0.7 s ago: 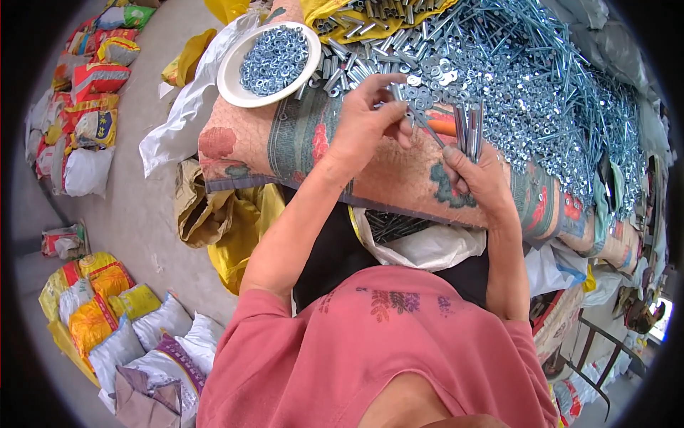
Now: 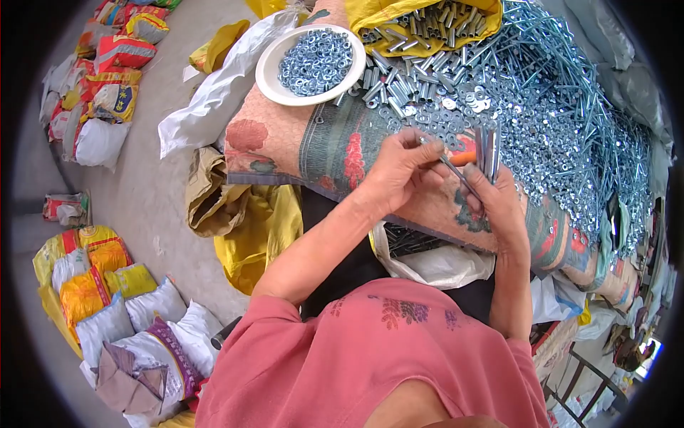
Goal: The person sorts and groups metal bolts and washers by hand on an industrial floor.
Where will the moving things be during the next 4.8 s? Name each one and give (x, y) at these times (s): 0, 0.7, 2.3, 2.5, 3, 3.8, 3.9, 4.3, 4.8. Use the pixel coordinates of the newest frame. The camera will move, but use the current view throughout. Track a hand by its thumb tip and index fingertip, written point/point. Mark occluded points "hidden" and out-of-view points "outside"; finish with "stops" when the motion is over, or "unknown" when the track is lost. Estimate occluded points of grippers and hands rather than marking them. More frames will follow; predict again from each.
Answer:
bunch of long steel bolts: (486, 156) (475, 137) (501, 126) (507, 124) (497, 134) (474, 150) (480, 147) (491, 151) (483, 152)
bunch of sleeved steel bolts: hidden hidden (431, 126) (398, 85) (383, 64) (405, 84) (416, 87) (432, 97) (428, 100)
left hand: (445, 148)/(442, 149) (397, 109)/(379, 105) (458, 136)/(453, 141) (418, 105)/(425, 110) (400, 93)/(402, 89) (428, 94)/(432, 100) (431, 96)/(435, 103) (443, 112)/(443, 122) (442, 114)/(436, 125)
right hand: (466, 167)/(456, 162) (465, 151)/(459, 150) (499, 120)/(483, 123) (503, 118)/(489, 115) (492, 132)/(478, 129) (465, 155)/(457, 145) (469, 153)/(460, 145) (479, 155)/(469, 148) (472, 165)/(464, 154)

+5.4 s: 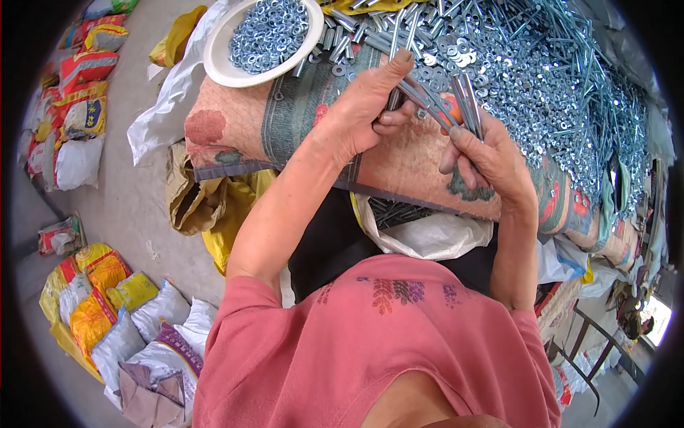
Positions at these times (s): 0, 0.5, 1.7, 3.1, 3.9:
bunch of long steel bolts: (464, 109) (486, 81) (490, 95) (462, 111) (488, 57)
bunch of sleeved steel bolts: (401, 53) (392, 68) (405, 60) (379, 52) (405, 60)
left hand: (405, 53)/(416, 89) (430, 82)/(424, 96) (425, 66)/(428, 67) (401, 66)/(408, 74) (431, 67)/(431, 82)
right hand: (455, 127)/(446, 121) (471, 91)/(459, 97) (474, 100)/(456, 88) (452, 125)/(438, 108) (479, 60)/(465, 55)

